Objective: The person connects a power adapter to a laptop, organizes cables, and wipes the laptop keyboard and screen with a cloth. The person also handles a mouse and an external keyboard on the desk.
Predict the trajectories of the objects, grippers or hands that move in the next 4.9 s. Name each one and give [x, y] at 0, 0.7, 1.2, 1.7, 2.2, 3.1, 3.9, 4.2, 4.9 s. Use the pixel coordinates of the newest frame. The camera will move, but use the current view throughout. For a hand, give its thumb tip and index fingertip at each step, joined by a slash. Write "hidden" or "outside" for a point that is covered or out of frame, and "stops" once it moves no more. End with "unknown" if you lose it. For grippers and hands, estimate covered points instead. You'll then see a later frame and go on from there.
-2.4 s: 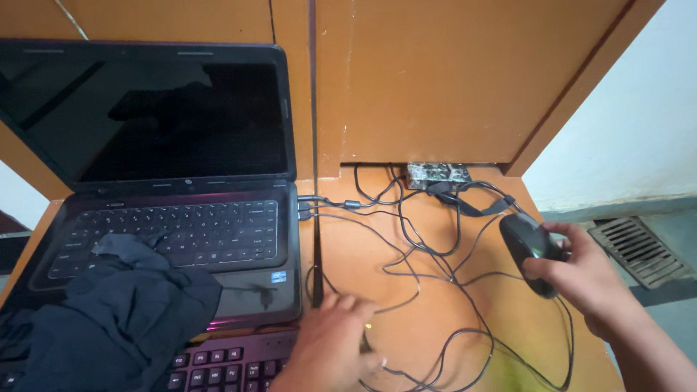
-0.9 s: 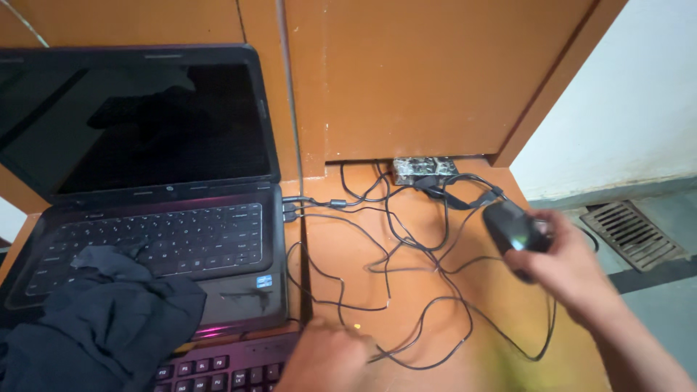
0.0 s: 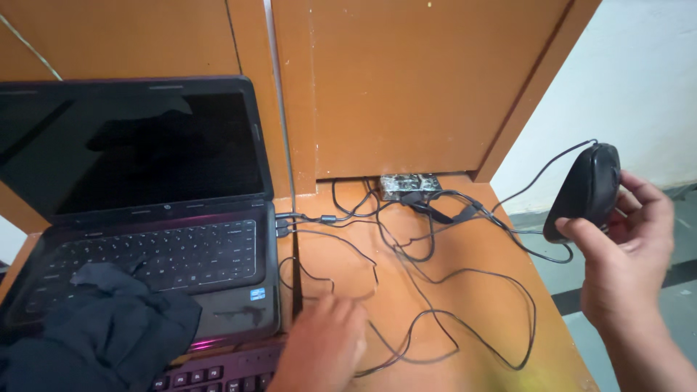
black wired mouse: [585, 193] [487, 208] [380, 230] [326, 251] [292, 120] [298, 164] [513, 43] [533, 94] [471, 141]
tangle of thin black cables: [397, 289] [336, 211] [332, 218] [292, 201] [325, 221] [377, 265] [329, 148] [356, 174] [350, 167]
left hand: [355, 339]/[354, 326] [276, 234]/[270, 220] [351, 262]/[341, 227] [334, 261]/[329, 236] [290, 112]/[301, 115] [301, 153]/[306, 157] outside/[503, 20] [573, 83]/[526, 106] [493, 131]/[481, 123]
right hand: [570, 222]/[620, 180] [510, 212]/[478, 205] [390, 244]/[369, 214] [356, 316]/[349, 221] [459, 323]/[440, 279] [420, 267]/[428, 259] [309, 331]/[303, 310] [295, 346]/[286, 325] [289, 381]/[281, 318]

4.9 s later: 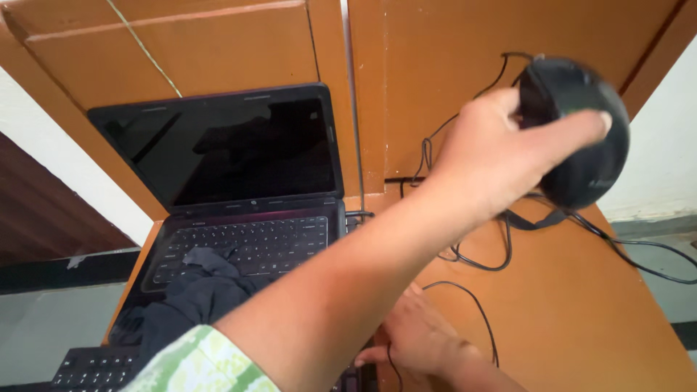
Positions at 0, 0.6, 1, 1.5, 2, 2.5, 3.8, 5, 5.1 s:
black wired mouse: [573, 131] [567, 164] [560, 178] [552, 202] [574, 233] [669, 238] [591, 339] stops
tangle of thin black cables: [431, 158] [447, 301] [455, 293] [447, 329] [443, 258] [507, 282] [442, 290] [453, 295] [446, 288]
left hand: [604, 119]/[586, 111] [587, 160]/[571, 149] [581, 174]/[572, 159] [569, 200]/[561, 184] [603, 239]/[571, 219] [597, 367]/[584, 340] [368, 304]/[371, 300] [396, 333]/[406, 323] [402, 332]/[413, 320]
right hand: [359, 359]/[353, 300] [489, 328]/[478, 290] [497, 337]/[509, 307] [452, 338]/[448, 334] [597, 237]/[567, 217] [650, 215]/[671, 202] [564, 334]/[604, 313] [570, 282]/[608, 261] [565, 275]/[604, 252]

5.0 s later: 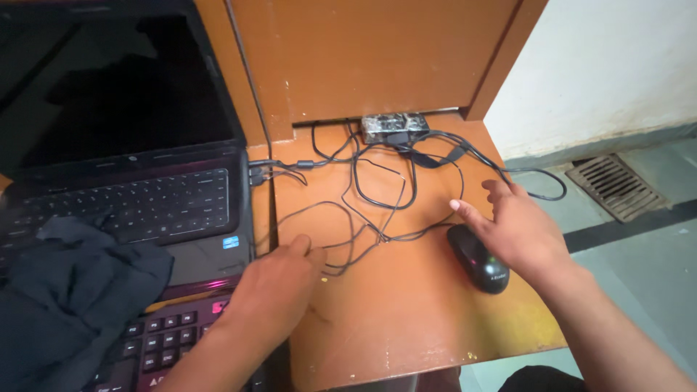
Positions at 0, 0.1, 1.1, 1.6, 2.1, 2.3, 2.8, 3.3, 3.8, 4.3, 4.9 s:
dark cleaning cloth: [74, 299] [74, 299] [74, 299] [74, 299] [172, 275] [209, 283] [146, 296] [127, 316] [82, 352] outside [73, 374]
tangle of thin black cables: [354, 234] [344, 227] [326, 230] stops
black external keyboard: [158, 343] [158, 343] [158, 343] [158, 343] [158, 343] [158, 343] [158, 343] [124, 380] [142, 335] stops
left hand: [297, 280]/[307, 269] [298, 277]/[310, 264] [212, 222]/[206, 209] [160, 219]/[134, 186] [182, 276]/[123, 244] [209, 308]/[196, 255] [61, 293]/[32, 264] [46, 304]/[30, 283] outside outside outside
right hand: [457, 206]/[491, 183] [452, 200]/[487, 175] [409, 156]/[437, 119] [351, 161]/[374, 128] [321, 172]/[343, 131] [301, 179]/[330, 140] [252, 346]/[213, 286] outside/[232, 298] [224, 377]/[223, 271] [275, 291]/[293, 223] [289, 299]/[298, 239]

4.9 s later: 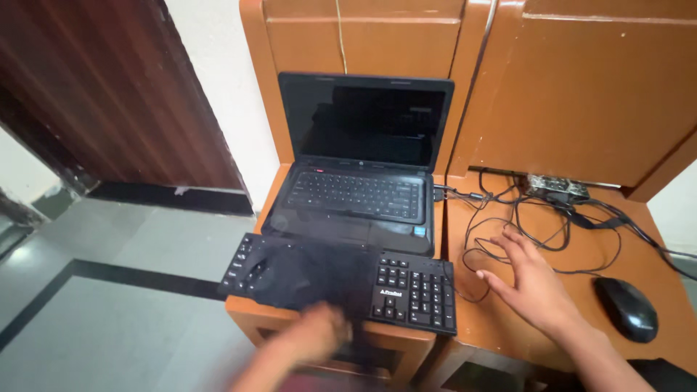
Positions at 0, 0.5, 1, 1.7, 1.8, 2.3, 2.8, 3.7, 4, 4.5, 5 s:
dark cleaning cloth: [310, 281] [318, 183] [354, 239] [477, 251] [463, 232] outside [402, 126] [410, 20] [377, 182] [411, 37] [292, 155]
left hand: [355, 326]/[343, 323] [291, 164]/[280, 146] [333, 202]/[333, 184] [465, 336]/[430, 243] [464, 308]/[441, 236] outside [354, 97]/[381, 83] [368, 50]/[391, 10] [352, 176]/[355, 176] [360, 78]/[383, 51] [275, 121]/[279, 111]
right hand: [483, 275]/[495, 239] [447, 327]/[457, 267] [463, 259]/[494, 205] [486, 212]/[470, 205] [452, 224]/[450, 210] [558, 223]/[555, 222] [584, 222]/[575, 222] [596, 204]/[588, 204] [609, 199]/[603, 200] [589, 200]/[587, 199] [583, 203]/[583, 202]

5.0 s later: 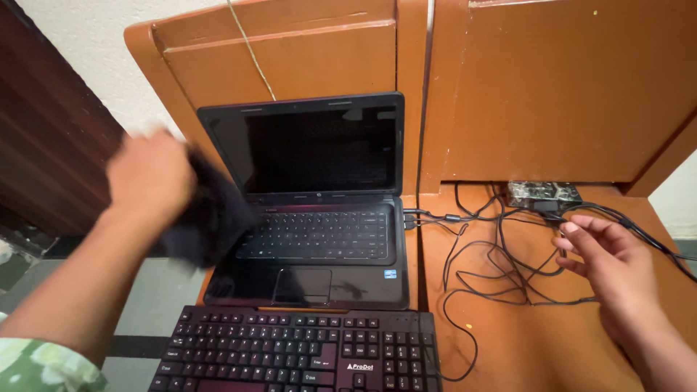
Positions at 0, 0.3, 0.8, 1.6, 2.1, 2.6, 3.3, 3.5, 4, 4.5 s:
dark cleaning cloth: [207, 212] [269, 194] [278, 211] outside outside outside [385, 316] [375, 301] [303, 265] [257, 250]
left hand: [181, 172]/[189, 157] [252, 238]/[266, 227] [206, 224]/[234, 203] outside/[218, 322] outside outside [292, 332]/[292, 261] [369, 327]/[352, 286] [334, 294]/[306, 257] [294, 254]/[264, 240]
right hand: [572, 226]/[572, 223] [569, 226]/[570, 220] [532, 262]/[531, 247] outside/[401, 354] unknown

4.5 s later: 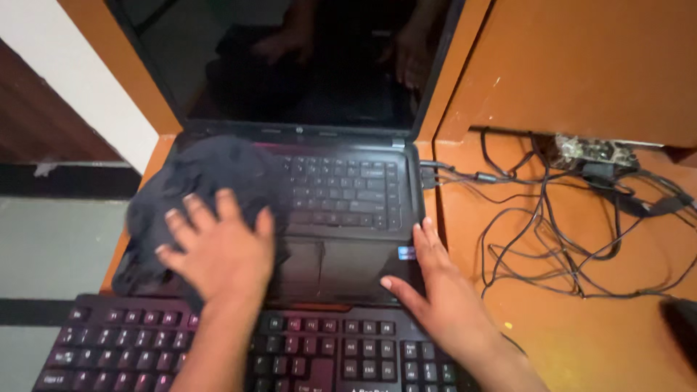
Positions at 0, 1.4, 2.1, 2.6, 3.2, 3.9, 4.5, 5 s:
dark cleaning cloth: [207, 207] [355, 222] [186, 176] [365, 175] [211, 231] [358, 253] [361, 265] [393, 239]
left hand: [264, 215]/[219, 191] [381, 268]/[378, 216] [254, 168]/[225, 145] [410, 220]/[410, 183] [253, 291]/[225, 228] [367, 293]/[379, 250] [316, 208]/[331, 220] [256, 232]/[233, 220]
right hand: [389, 281]/[422, 227] [386, 292]/[427, 208] [377, 294]/[421, 205] [382, 298]/[428, 201] [386, 294]/[426, 209] [428, 272]/[424, 204] [392, 262]/[405, 178] [361, 253]/[409, 194]

